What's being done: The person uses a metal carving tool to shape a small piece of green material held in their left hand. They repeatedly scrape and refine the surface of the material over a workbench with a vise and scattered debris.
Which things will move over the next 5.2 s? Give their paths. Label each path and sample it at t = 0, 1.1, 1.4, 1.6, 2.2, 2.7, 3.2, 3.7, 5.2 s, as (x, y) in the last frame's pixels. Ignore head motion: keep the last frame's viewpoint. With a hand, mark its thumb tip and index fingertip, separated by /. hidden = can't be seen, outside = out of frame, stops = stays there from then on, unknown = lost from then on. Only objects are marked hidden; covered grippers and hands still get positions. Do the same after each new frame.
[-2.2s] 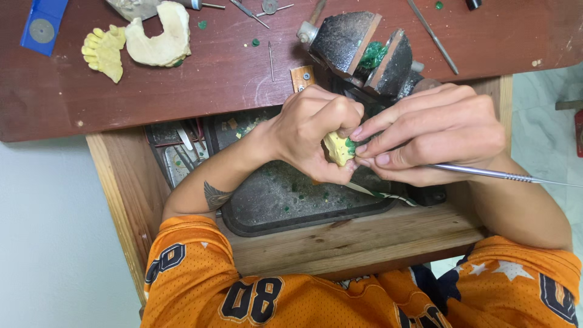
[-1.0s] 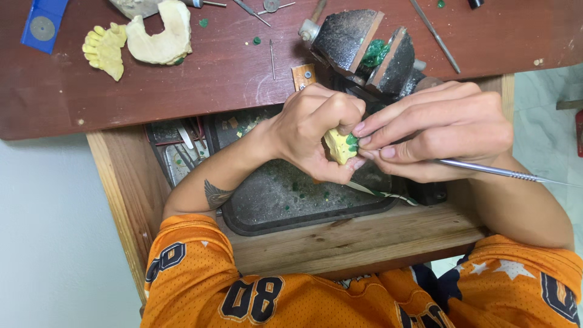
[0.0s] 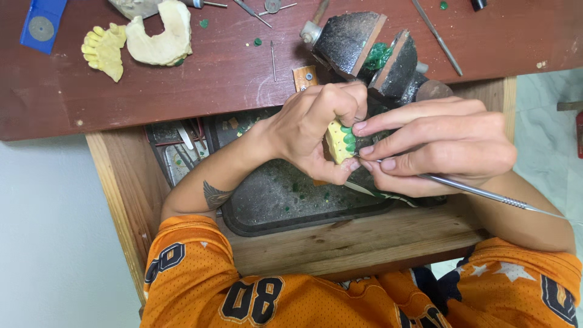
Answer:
left hand: (361, 161)/(348, 121) (362, 160)/(348, 124) (362, 160)/(349, 126) (364, 159)/(349, 125) (358, 151)/(348, 125) (361, 152)/(346, 125) (364, 149)/(343, 126) (368, 153)/(345, 127) (353, 166)/(360, 119)
right hand: (356, 167)/(386, 167) (361, 163)/(389, 165) (363, 161)/(391, 163) (360, 161)/(389, 163) (361, 164)/(386, 166) (361, 158)/(383, 163) (358, 156)/(387, 164) (360, 161)/(383, 164) (368, 170)/(386, 168)

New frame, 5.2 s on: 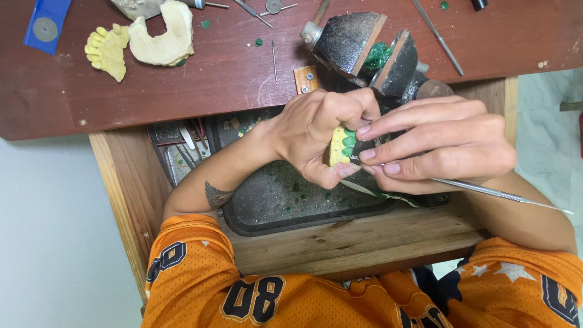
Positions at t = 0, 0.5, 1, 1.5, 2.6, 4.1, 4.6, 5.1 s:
left hand: (354, 166)/(361, 119) (356, 169)/(354, 129) (356, 166)/(355, 127) (356, 162)/(353, 120) (355, 162)/(350, 122) (354, 163)/(354, 127) (356, 159)/(350, 123) (356, 159)/(354, 120)
right hand: (369, 170)/(387, 168) (369, 173)/(386, 170) (366, 171)/(399, 168) (361, 162)/(392, 163) (361, 165)/(389, 164) (360, 163)/(394, 164) stops

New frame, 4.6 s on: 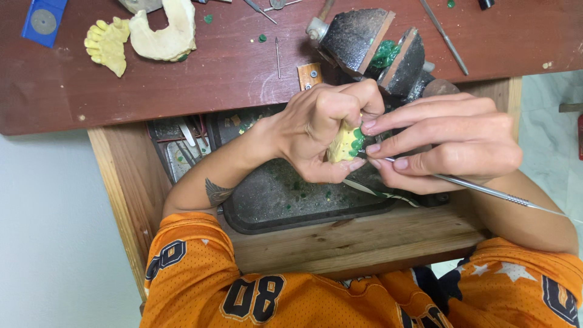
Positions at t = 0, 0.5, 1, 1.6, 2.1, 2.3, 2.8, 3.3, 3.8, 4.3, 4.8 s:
left hand: (360, 159)/(354, 122) (359, 158)/(358, 119) (359, 158)/(359, 121) (361, 157)/(360, 121) (360, 154)/(361, 121) (362, 155)/(361, 120) (361, 153)/(360, 120) (363, 156)/(361, 121) (364, 151)/(358, 120) stops

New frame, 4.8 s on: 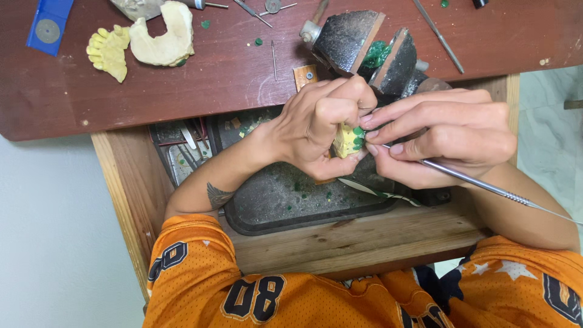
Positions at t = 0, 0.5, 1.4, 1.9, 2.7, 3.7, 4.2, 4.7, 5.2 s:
metal carving tool: (472, 179) (472, 181) (471, 181) (472, 184) (464, 196) (470, 170) stops
right hand: (365, 154)/(396, 153) (364, 155)/(393, 155) (363, 158)/(392, 154) (363, 152)/(388, 155) (363, 147)/(394, 160) (365, 142)/(403, 151) (367, 151)/(399, 155) stops

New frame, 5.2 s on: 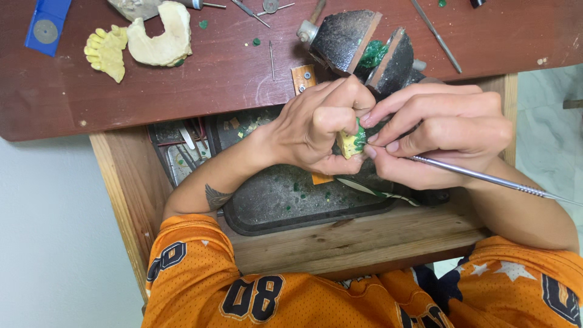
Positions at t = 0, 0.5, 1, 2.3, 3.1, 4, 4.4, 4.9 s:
metal carving tool: (471, 172) (466, 167) (460, 169) (459, 168) (461, 172) (460, 172) (460, 171) (465, 184)

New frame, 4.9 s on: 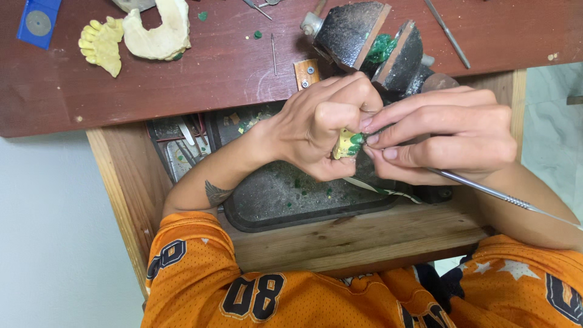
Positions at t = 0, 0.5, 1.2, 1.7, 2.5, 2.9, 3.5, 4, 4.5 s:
right hand: (362, 153)/(393, 159) (363, 151)/(394, 161) (361, 156)/(385, 156) (356, 152)/(383, 151) (357, 152)/(384, 156) (358, 149)/(382, 153) (362, 151)/(385, 158) (360, 152)/(389, 160) (364, 156)/(391, 156)

